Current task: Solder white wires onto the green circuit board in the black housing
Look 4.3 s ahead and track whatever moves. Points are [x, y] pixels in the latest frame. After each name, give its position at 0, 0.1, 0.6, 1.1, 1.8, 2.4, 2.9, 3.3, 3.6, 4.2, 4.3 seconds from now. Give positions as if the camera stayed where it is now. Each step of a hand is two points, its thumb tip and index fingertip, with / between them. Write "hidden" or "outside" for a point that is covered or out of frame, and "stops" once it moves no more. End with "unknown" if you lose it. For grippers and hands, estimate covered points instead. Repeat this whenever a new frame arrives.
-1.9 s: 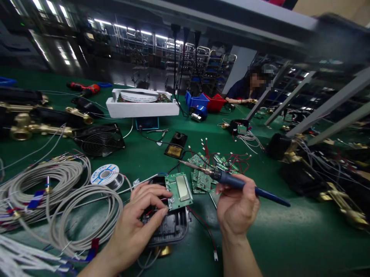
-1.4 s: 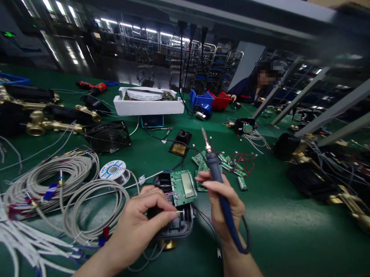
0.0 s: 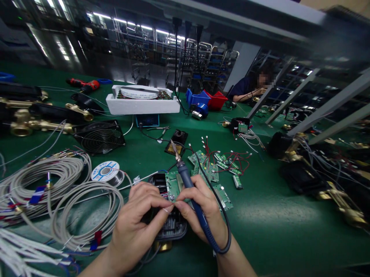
blue soldering iron: [190, 189] [190, 188] [223, 185] [238, 195] [229, 196] [228, 195] [230, 196] [228, 181] [213, 185] [210, 186] [210, 186]
thin white wire: [173, 203] [173, 202] [168, 203] [168, 202] [168, 202] [168, 202] [168, 202] [168, 203] [167, 203] [163, 203] [163, 203]
left hand: [168, 202]/[170, 207] [168, 202]/[170, 208] [164, 198]/[165, 206] [161, 200]/[162, 208] [161, 200]/[162, 209] [161, 200]/[162, 209] [162, 199]/[163, 209] [162, 200]/[163, 209] [162, 200]/[163, 208] [152, 203]/[157, 208] [153, 203]/[158, 208]
right hand: [178, 200]/[176, 201] [177, 201]/[176, 202] [211, 182]/[208, 176] [254, 184]/[240, 190] [238, 185]/[228, 192] [237, 185]/[227, 191] [241, 186]/[229, 191] [242, 178]/[230, 175] [208, 189]/[208, 178] [207, 188]/[205, 177] [206, 189]/[204, 177]

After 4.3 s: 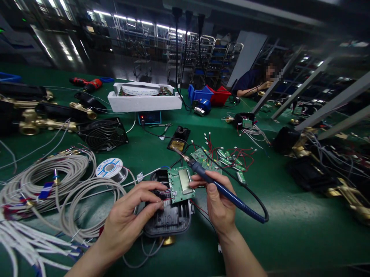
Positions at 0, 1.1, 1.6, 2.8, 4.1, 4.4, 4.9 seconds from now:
blue soldering iron: [213, 182] [238, 188] [234, 193] [240, 190] [194, 178] [194, 178] [194, 174]
coiled grey cable with red and blue tags: [92, 209] [92, 209] [92, 209] [92, 209] [96, 209] [98, 209] [79, 203]
left hand: [156, 199]/[161, 204] [167, 199]/[167, 207] [167, 197]/[168, 206] [167, 196]/[168, 204] [104, 232]/[111, 234] [106, 237]/[109, 242] [40, 198]/[36, 205]
right hand: [209, 185]/[207, 173] [257, 180]/[242, 183] [245, 183]/[236, 187] [254, 180]/[242, 184] [182, 188]/[182, 178] stops

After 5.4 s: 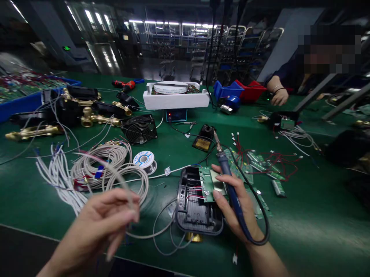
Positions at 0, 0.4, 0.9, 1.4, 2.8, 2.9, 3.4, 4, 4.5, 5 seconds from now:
blue soldering iron: [229, 180] [229, 179] [229, 179] [228, 180] [231, 180] [232, 184] [228, 191] [275, 191] [287, 208] [282, 208]
coiled grey cable with red and blue tags: [126, 189] [130, 195] stops
thin white wire: hidden hidden hidden hidden [200, 198] [202, 199] [209, 204] [204, 201] stops
left hand: [150, 220]/[144, 206] [185, 227]/[183, 217] [175, 236]/[175, 246] [161, 240]/[175, 227] [193, 192]/[197, 197] [196, 194]/[201, 199] [204, 199]/[205, 198] [199, 199]/[201, 206] stops
right hand: [214, 190]/[215, 179] [215, 191]/[215, 178] [215, 191]/[215, 179] [215, 192]/[215, 179] [217, 197]/[216, 183] [218, 199]/[216, 189] [215, 200]/[213, 203] [274, 191]/[272, 177] [311, 199]/[290, 202] [297, 197]/[279, 201]

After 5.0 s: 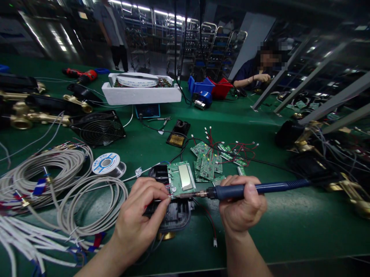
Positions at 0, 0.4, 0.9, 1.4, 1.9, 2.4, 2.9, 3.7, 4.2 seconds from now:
blue soldering iron: [236, 191] [235, 191] [240, 192] [214, 177] [197, 175] [198, 176] [208, 175] [244, 194] [240, 197]
left hand: [165, 195]/[167, 202] [165, 195]/[167, 203] [164, 194]/[167, 202] [164, 194]/[167, 202] [149, 200]/[153, 195] [166, 200]/[171, 204] [166, 200]/[169, 206] [165, 197]/[168, 202] [165, 197]/[168, 204]
right hand: [246, 179]/[234, 185] [247, 181]/[234, 186] [252, 181]/[239, 186] [203, 181]/[204, 170] [184, 188]/[183, 176] [184, 187]/[183, 174] [198, 183]/[195, 170] [266, 185]/[244, 188] [257, 186]/[238, 191]

